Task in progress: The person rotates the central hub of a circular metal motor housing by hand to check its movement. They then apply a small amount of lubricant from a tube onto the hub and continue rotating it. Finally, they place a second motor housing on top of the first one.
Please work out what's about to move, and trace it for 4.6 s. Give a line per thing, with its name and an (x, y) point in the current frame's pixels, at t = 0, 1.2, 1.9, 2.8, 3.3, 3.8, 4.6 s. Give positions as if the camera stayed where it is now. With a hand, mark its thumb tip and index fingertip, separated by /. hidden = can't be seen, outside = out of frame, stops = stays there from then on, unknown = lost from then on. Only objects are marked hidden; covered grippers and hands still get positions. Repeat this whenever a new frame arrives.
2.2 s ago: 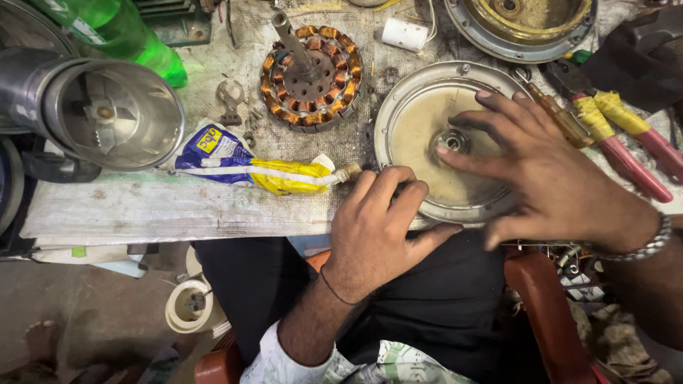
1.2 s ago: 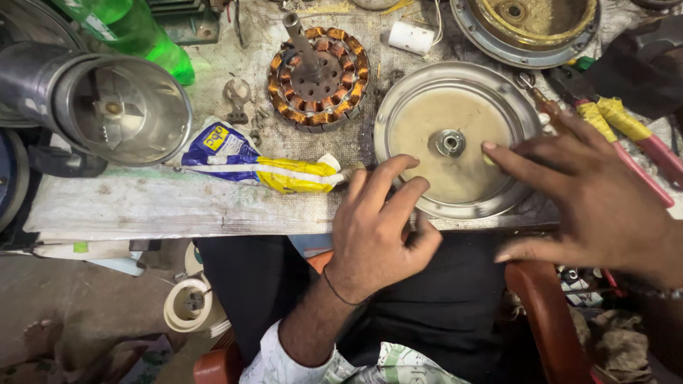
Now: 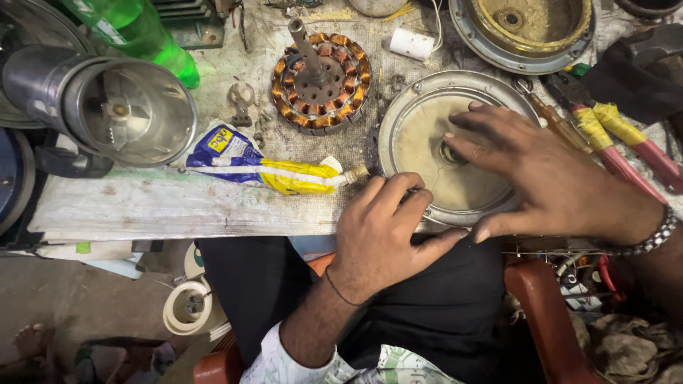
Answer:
right hand: (482, 238)/(457, 137) (490, 247)/(450, 147) (501, 262)/(494, 137) (485, 263)/(455, 145) (483, 264)/(447, 149) (487, 271)/(449, 154) (506, 274)/(445, 168)

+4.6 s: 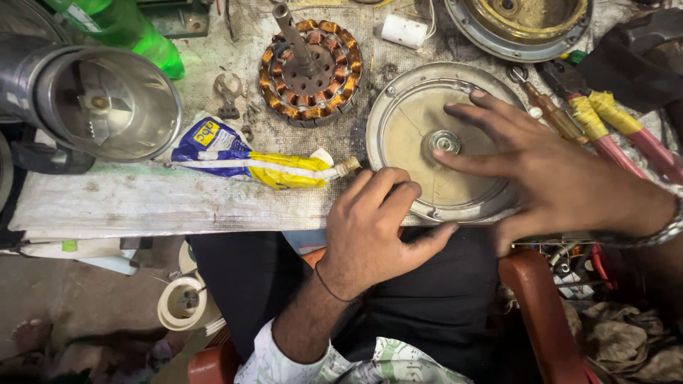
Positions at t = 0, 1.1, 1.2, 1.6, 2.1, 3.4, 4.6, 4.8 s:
left hand: (447, 226)/(416, 195) (449, 227)/(416, 194) (451, 226)/(418, 193) (454, 231)/(413, 196) (406, 211)/(418, 182) (444, 229)/(412, 195) stops
right hand: (500, 266)/(439, 160) (484, 258)/(451, 140) (482, 247)/(453, 139) (474, 256)/(442, 146) (493, 258)/(478, 140) (460, 248)/(448, 125) (463, 264)/(469, 141) (452, 258)/(458, 132)

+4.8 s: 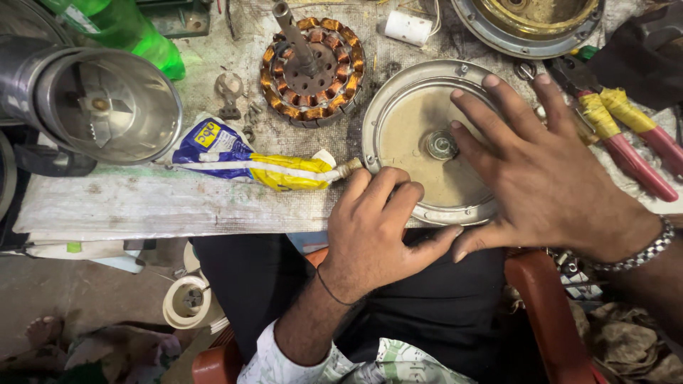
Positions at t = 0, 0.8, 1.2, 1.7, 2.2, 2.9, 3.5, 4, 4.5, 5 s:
right hand: (457, 260)/(463, 131) (480, 260)/(455, 150) (483, 255)/(458, 150) (469, 253)/(454, 152) (486, 241)/(464, 137) (474, 253)/(468, 137) (475, 259)/(461, 153) (472, 246)/(466, 141) (464, 255)/(437, 148) (462, 232)/(439, 137)

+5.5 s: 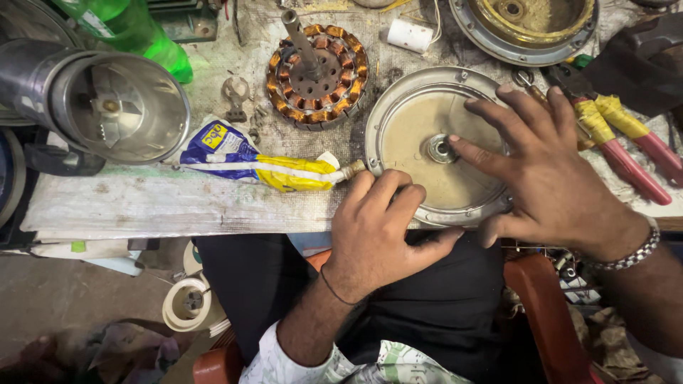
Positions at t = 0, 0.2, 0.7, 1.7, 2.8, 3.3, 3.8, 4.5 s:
left hand: (455, 229)/(419, 199) (456, 233)/(419, 199) (455, 229)/(418, 199) (452, 251)/(431, 207) (431, 214)/(412, 184) (436, 242)/(414, 194) (449, 248)/(429, 217) (448, 252)/(431, 232)
right hand: (478, 242)/(460, 146) (461, 252)/(463, 146) (455, 262)/(462, 153) (467, 258)/(467, 149) (465, 238)/(450, 155) (461, 240)/(441, 149) (502, 241)/(473, 149) (479, 256)/(472, 146)

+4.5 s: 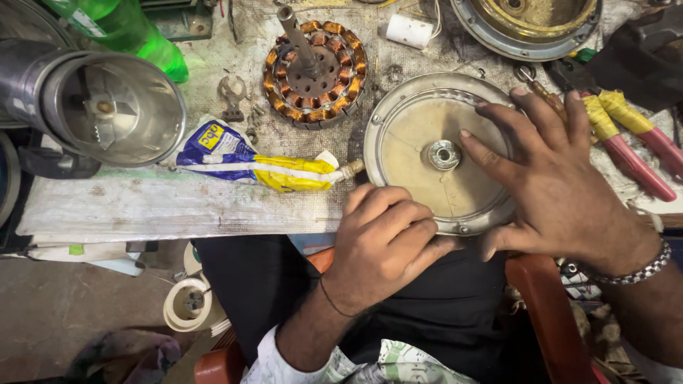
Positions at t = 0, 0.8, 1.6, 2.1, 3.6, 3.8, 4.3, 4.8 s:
round silver motor housing cover with central bearing: (444, 155) (443, 154) (441, 155) (439, 155) (444, 154) (443, 153) (444, 152) (442, 137)
left hand: (449, 251)/(432, 231) (454, 249)/(438, 232) (454, 248)/(433, 234) (454, 248)/(430, 234) (435, 242)/(422, 225) (432, 242)/(421, 225) (442, 237)/(423, 224) (340, 196)/(326, 140)
right hand: (481, 254)/(473, 143) (475, 247)/(469, 141) (467, 237)/(449, 132) (477, 235)/(461, 133) (445, 244)/(450, 134) (447, 264)/(432, 156) (479, 266)/(478, 147) (445, 177)/(501, 104)

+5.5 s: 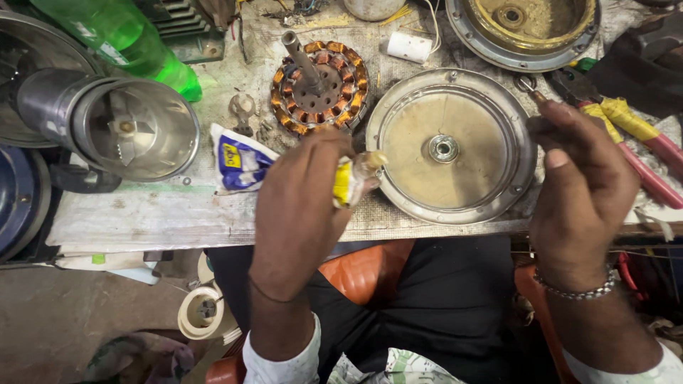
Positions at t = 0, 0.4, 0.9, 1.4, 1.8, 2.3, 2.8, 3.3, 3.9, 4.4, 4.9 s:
blue and yellow grease tube: (297, 171) (323, 172) (326, 172) (330, 177) (329, 176) (329, 176) (325, 177) (326, 189) (321, 194) (321, 192) (289, 186)
left hand: (369, 184)/(346, 154) (405, 201)/(376, 124) (396, 205)/(389, 139) (399, 212)/(390, 149) (399, 211)/(390, 149) (397, 212)/(390, 148) (384, 207)/(384, 150) (411, 202)/(380, 159) (421, 204)/(367, 193) (416, 199)/(364, 189) (373, 202)/(336, 164)
right hand: (550, 150)/(552, 114) (586, 155)/(512, 114) (613, 124)/(510, 134) (496, 93)/(439, 131) (474, 105)/(437, 133) (471, 204)/(448, 132) (468, 222)/(447, 134) (465, 173)/(444, 140) (461, 194)/(422, 168) (469, 204)/(422, 167) (498, 151)/(461, 133)

